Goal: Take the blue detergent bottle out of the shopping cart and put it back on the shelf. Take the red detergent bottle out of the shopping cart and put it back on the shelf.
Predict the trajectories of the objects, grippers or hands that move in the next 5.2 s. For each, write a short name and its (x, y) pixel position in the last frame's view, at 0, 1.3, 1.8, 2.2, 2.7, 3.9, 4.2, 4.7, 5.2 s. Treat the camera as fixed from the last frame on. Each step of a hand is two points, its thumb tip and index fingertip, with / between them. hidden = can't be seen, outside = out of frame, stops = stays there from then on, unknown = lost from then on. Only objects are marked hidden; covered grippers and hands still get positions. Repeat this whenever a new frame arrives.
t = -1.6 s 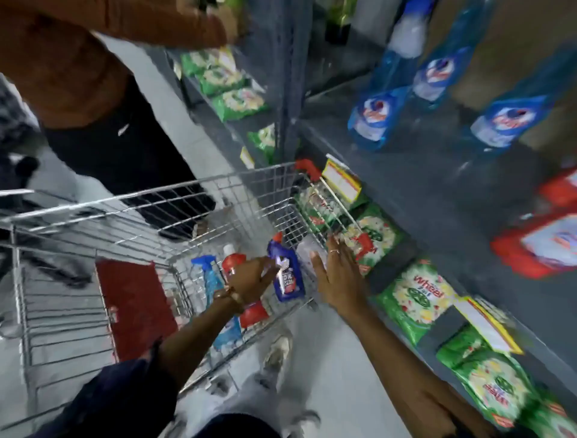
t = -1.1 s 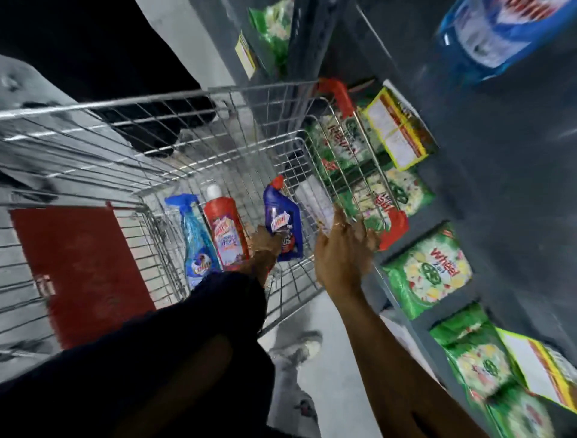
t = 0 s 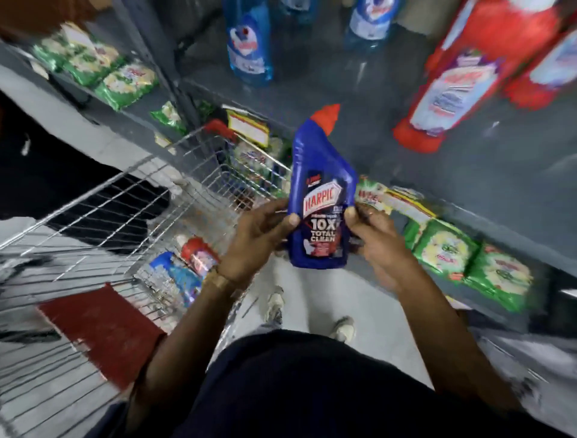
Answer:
blue Harpic detergent bottle: (320, 199) outside outside stops
red Harpic detergent bottle: (199, 256) (199, 256) (199, 256) (199, 256) (203, 261) (308, 218) (384, 231) (528, 157) (545, 127)
left hand: (294, 221)/(298, 208) outside (520, 211)/(527, 201) (230, 237)/(224, 238) (211, 253)/(208, 278) (288, 226)/(297, 216) (377, 245)/(386, 235) (528, 178)/(555, 162) (561, 137)/outside
right hand: (344, 209)/(334, 207) outside outside/(559, 238) (281, 206)/(273, 222) (224, 220)/(243, 234) (329, 212)/(318, 213) (420, 245)/(407, 235) outside/(576, 164) outside

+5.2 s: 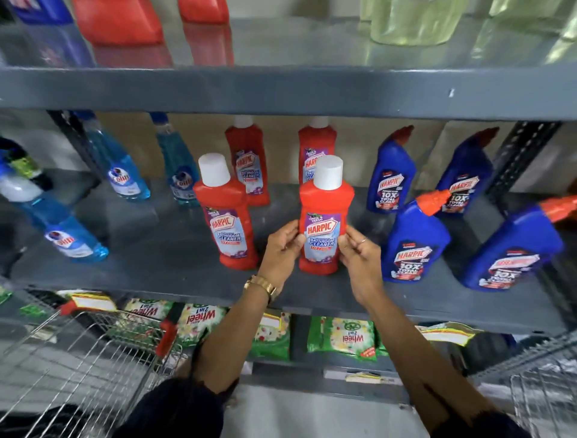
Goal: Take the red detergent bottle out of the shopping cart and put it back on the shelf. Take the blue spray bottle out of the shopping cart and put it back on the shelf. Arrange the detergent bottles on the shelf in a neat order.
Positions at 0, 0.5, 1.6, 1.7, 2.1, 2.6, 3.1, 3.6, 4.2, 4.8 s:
red Harpic detergent bottle: (323, 221) (334, 228) (334, 228) (334, 228) (334, 228) (334, 228) (334, 228) (334, 228) (334, 228) (338, 222)
blue Colin spray bottle: outside outside outside outside outside outside (127, 355) (132, 242) (146, 211) (146, 217)
left hand: (307, 236)/(315, 223) (273, 297)/(274, 279) outside outside outside outside (100, 385)/(119, 365) (105, 268)/(119, 249) (127, 239)/(123, 223) (181, 255)/(122, 232)
right hand: (337, 237)/(335, 221) (338, 285)/(336, 279) outside outside outside (41, 413)/(28, 413) (158, 377)/(148, 367) (154, 271)/(153, 256) (169, 253)/(180, 238) (292, 256)/(331, 248)

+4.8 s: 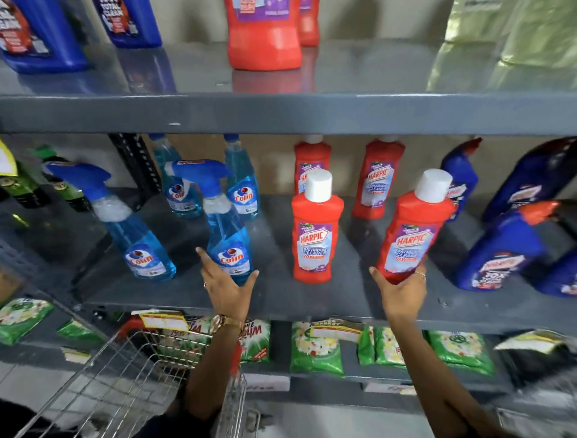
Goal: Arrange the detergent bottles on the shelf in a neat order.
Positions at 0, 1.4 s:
red Harpic detergent bottle: (414, 233) (394, 235)
red Harpic detergent bottle: (316, 232) (300, 232)
left hand: (258, 271)/(201, 249) (338, 277)/(291, 254)
right hand: (370, 269)/(408, 259) (453, 272)/(517, 263)

